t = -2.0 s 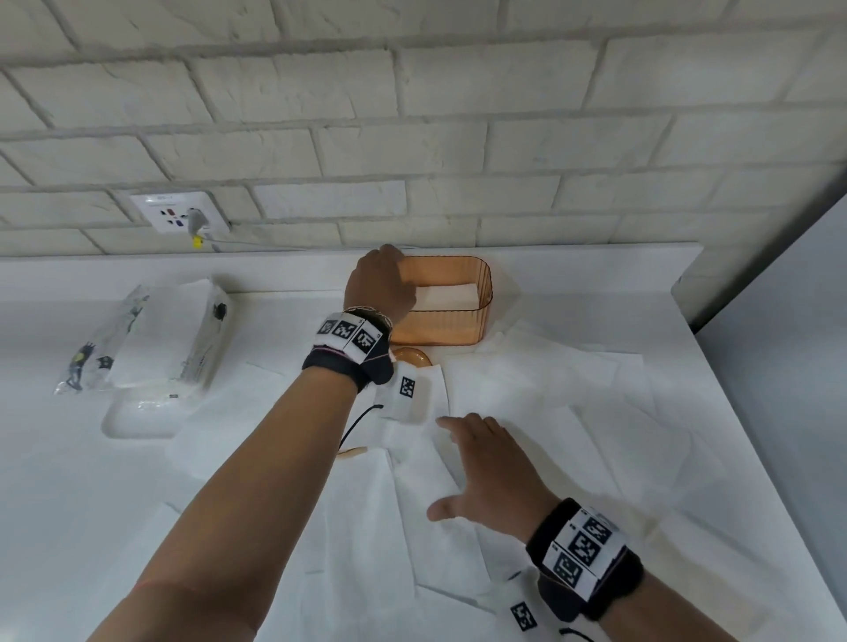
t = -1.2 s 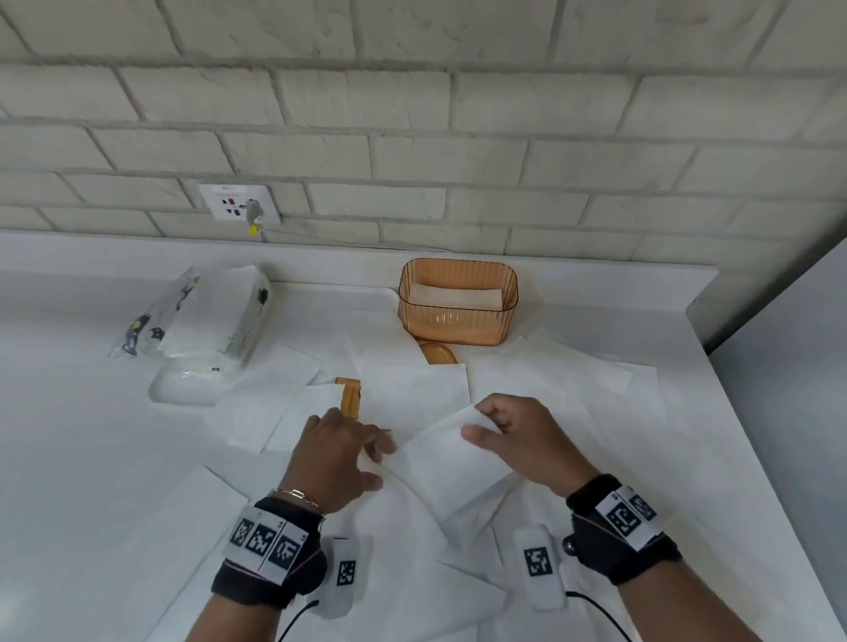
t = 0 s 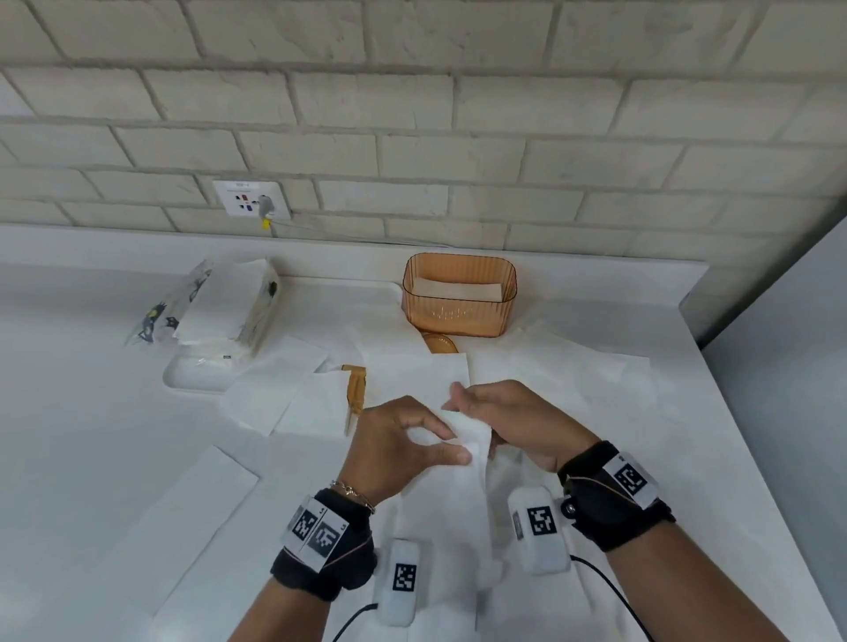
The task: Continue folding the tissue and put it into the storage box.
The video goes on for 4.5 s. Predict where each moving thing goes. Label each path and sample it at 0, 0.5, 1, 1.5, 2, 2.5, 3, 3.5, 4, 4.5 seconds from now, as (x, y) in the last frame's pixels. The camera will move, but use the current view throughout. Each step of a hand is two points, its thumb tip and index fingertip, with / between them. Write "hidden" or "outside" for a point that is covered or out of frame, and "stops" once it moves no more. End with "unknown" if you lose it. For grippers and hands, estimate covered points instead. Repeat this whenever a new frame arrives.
white tissue stack: (450, 490) (525, 419) (535, 424) (546, 426) (564, 408) (519, 415) (463, 415) (457, 425) (448, 424) (420, 431)
left hand: (468, 456)/(450, 439) (427, 446)/(411, 426) (456, 457)/(435, 422) (471, 461)/(448, 442) (445, 442)/(442, 418) (402, 375)/(403, 379) (426, 384)/(442, 381) (409, 381)/(449, 390) (411, 394)/(425, 390) (391, 395)/(414, 395)
right hand: (447, 387)/(442, 413) (535, 391)/(525, 391) (540, 415)/(536, 396) (550, 413)/(546, 396) (576, 390)/(561, 378) (532, 385)/(512, 375) (482, 399)/(479, 388) (459, 412)/(458, 411) (489, 391)/(471, 369) (498, 398)/(479, 382)

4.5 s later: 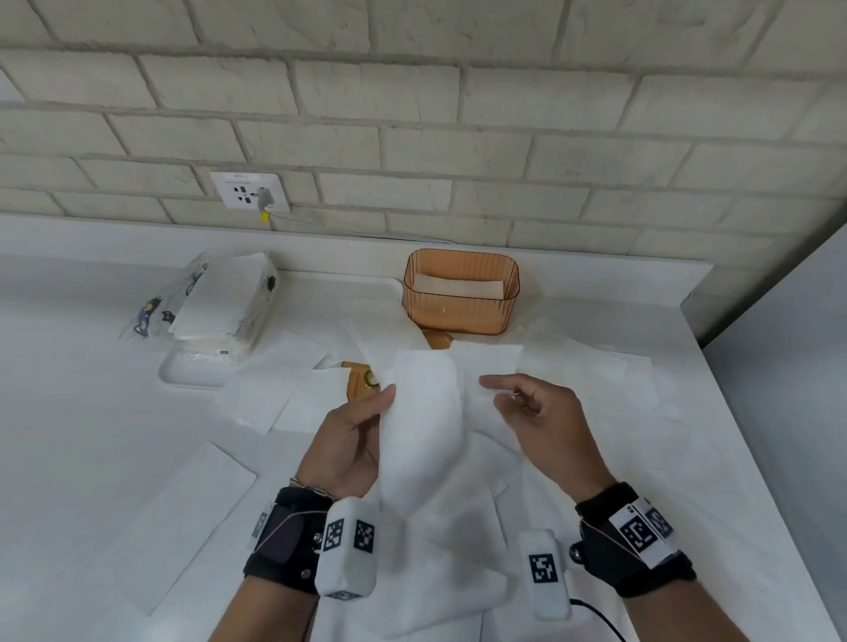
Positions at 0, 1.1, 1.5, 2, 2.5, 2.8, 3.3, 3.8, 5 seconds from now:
white tissue stack: (422, 430) (435, 442) (443, 431) (447, 431) (445, 436) (448, 435) (448, 426) (432, 347) (471, 289)
left hand: (392, 393)/(416, 394) (417, 461)/(408, 426) (415, 453)/(411, 423) (411, 451)/(408, 424) (417, 454)/(416, 432) (429, 441)/(425, 426) (398, 409)/(396, 405) (387, 338)/(388, 338) (439, 273)/(434, 259)
right hand: (501, 397)/(482, 382) (468, 450)/(470, 423) (461, 447)/(465, 413) (464, 455)/(479, 402) (463, 455)/(473, 429) (464, 450)/(467, 433) (468, 421)/(474, 411) (509, 376)/(505, 377) (445, 422)/(465, 356)

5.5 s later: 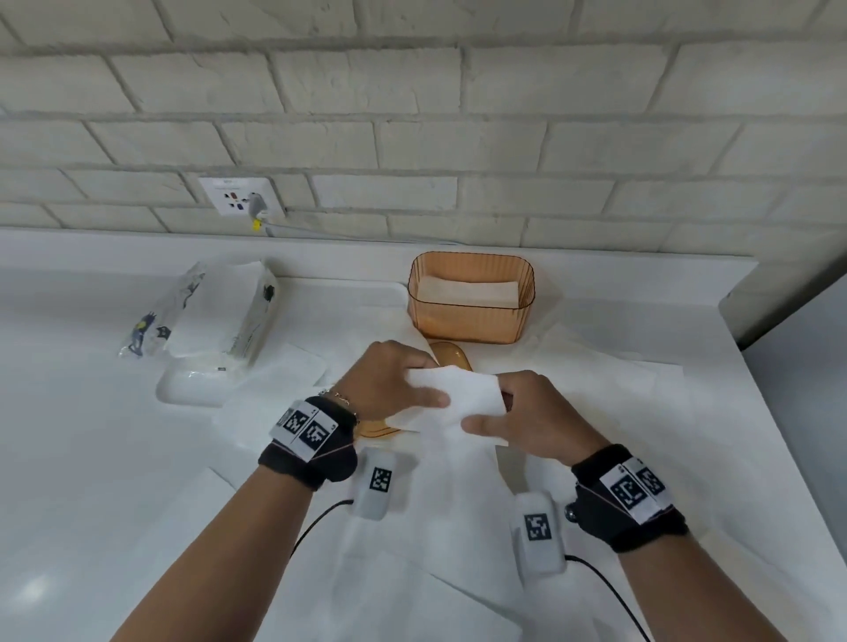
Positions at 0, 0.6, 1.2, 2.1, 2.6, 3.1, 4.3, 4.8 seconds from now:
white tissue stack: (450, 401) (437, 407) (339, 422) (287, 581) (359, 475) (299, 521) (401, 449) (441, 462)
left hand: (449, 401)/(440, 384) (421, 392)/(424, 388) (324, 421)/(336, 402) (263, 532)/(305, 531) (322, 461)/(364, 448) (286, 488)/(290, 475) (357, 429)/(371, 411) (419, 475)/(406, 459)
right hand: (463, 423)/(477, 412) (480, 381)/(472, 363) (445, 536)/(426, 464) (433, 426)/(438, 421) (386, 457)/(384, 452) (452, 521)/(443, 465) (433, 493)/(426, 451) (465, 470)/(473, 469)

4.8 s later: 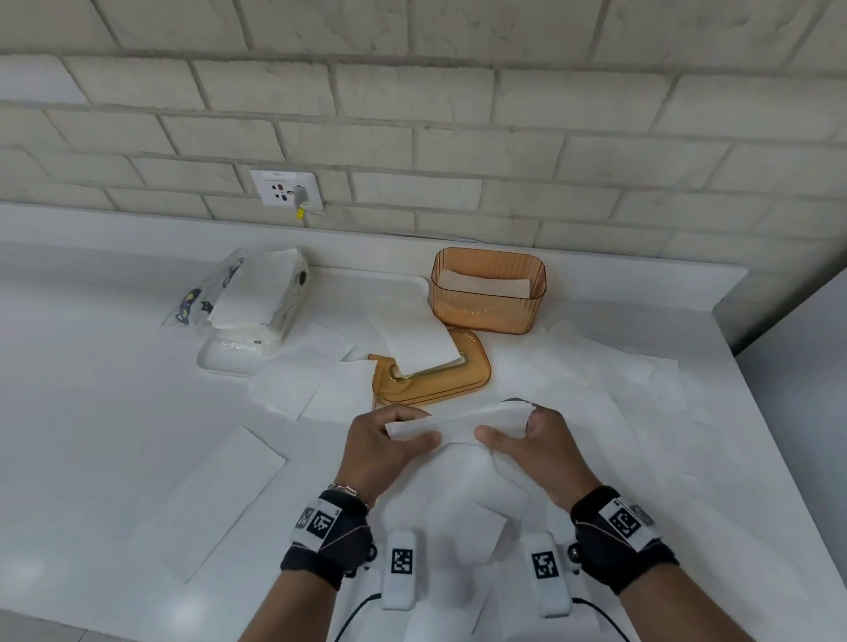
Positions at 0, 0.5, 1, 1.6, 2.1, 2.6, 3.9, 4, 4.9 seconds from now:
white tissue stack: (459, 424) (460, 424) (460, 400) (454, 391) (463, 371) (457, 351) (458, 385) (464, 393) (457, 397)
left hand: (439, 435)/(428, 420) (449, 436)/(431, 438) (443, 413)/(435, 402) (441, 398)/(427, 386) (444, 405)/(432, 394) (474, 372)/(457, 365) (433, 376)/(419, 371) (435, 397)/(420, 385) (447, 413)/(428, 395)
right hand: (481, 431)/(488, 430) (472, 441)/(478, 418) (472, 407)/(480, 396) (466, 398)/(471, 384) (483, 364)/(489, 349) (456, 356)/(452, 339) (482, 389)/(486, 381) (487, 386)/(492, 379) (506, 421)/(482, 374)

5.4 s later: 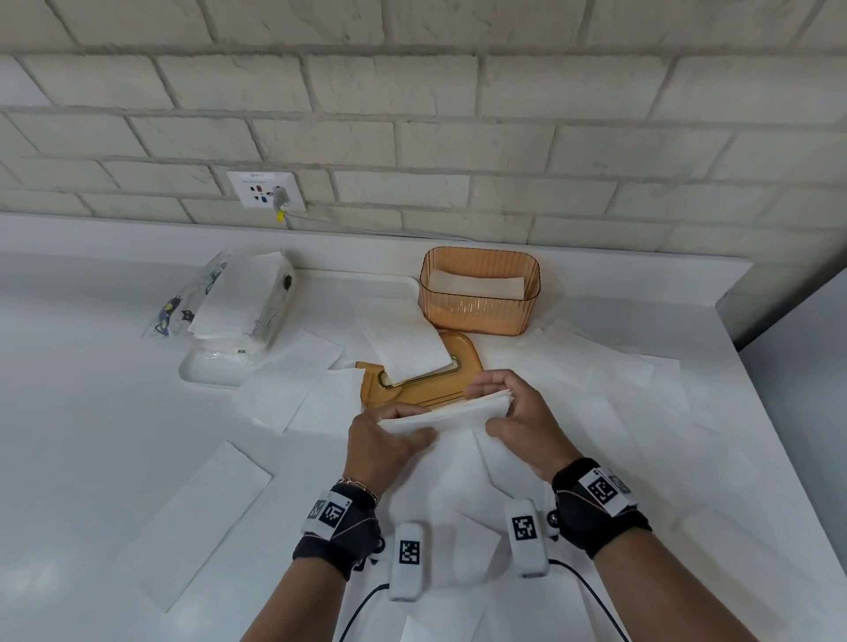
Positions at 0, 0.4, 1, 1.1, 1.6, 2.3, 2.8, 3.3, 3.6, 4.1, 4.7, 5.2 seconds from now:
white tissue stack: (447, 416) (453, 411) (454, 413) (453, 414) (448, 418) (450, 414) (467, 332) (480, 275) (485, 283) (492, 286) (478, 285) (478, 285)
white tissue stack: hidden hidden hidden hidden hidden hidden hidden hidden hidden (553, 354) (557, 360) (564, 333)
left hand: (438, 432)/(425, 416) (446, 423)/(433, 402) (450, 422)/(433, 410) (448, 424)/(430, 407) (444, 430)/(425, 407) (437, 417)/(421, 405) (419, 321)/(419, 315) (439, 269)/(444, 269) (438, 275)/(435, 271) (448, 285)/(448, 280) (542, 386)/(526, 342) (556, 336)/(529, 313)
right hand: (493, 432)/(472, 387) (471, 426)/(475, 394) (467, 430)/(463, 401) (472, 426)/(463, 401) (477, 428)/(467, 406) (478, 403)/(472, 396) (535, 371)/(530, 363) (529, 414)/(530, 380) (518, 412)/(524, 379) (540, 402)/(579, 357) (566, 377)/(578, 351) (584, 322)/(583, 319)

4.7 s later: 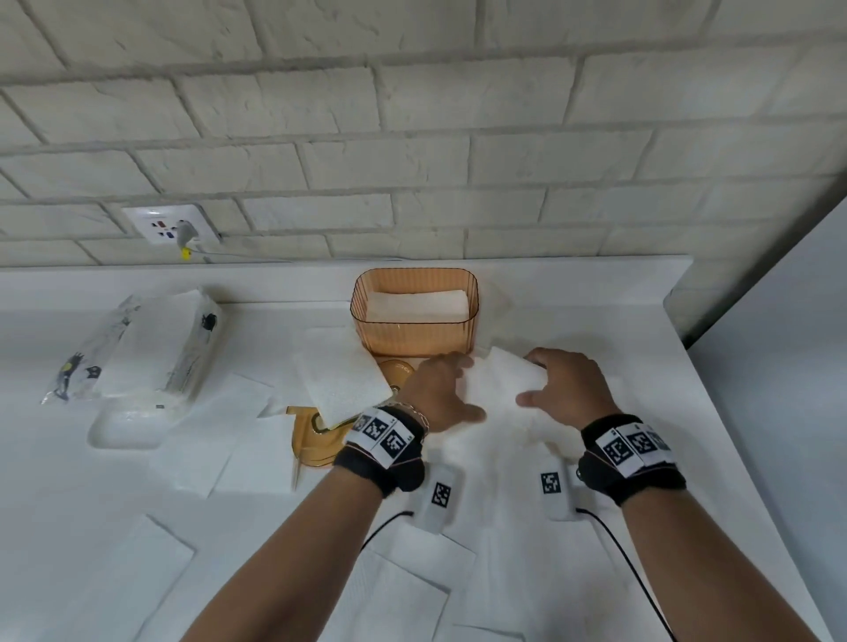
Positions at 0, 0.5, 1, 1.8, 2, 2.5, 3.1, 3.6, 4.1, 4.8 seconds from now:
white tissue stack: (503, 381) (499, 360) (316, 408) (295, 450) (297, 408) (339, 435) (383, 409) (401, 409) (366, 412) (360, 493)
left hand: (487, 413)/(470, 365) (490, 364)/(464, 338) (286, 370)/(303, 386) (277, 417)/(295, 419) (264, 399)/(300, 399) (328, 399)/(339, 409) (298, 355)/(285, 353) (330, 368)/(283, 352) (293, 372)/(305, 372) (355, 468)/(365, 446)
right hand: (513, 399)/(525, 368) (518, 347)/(516, 344) (392, 377)/(400, 373) (342, 386)/(363, 348) (320, 395)/(335, 343) (353, 474)/(341, 415) (396, 390)/(397, 381) (410, 393)/(414, 388) (384, 398)/(386, 376) (347, 463)/(412, 450)

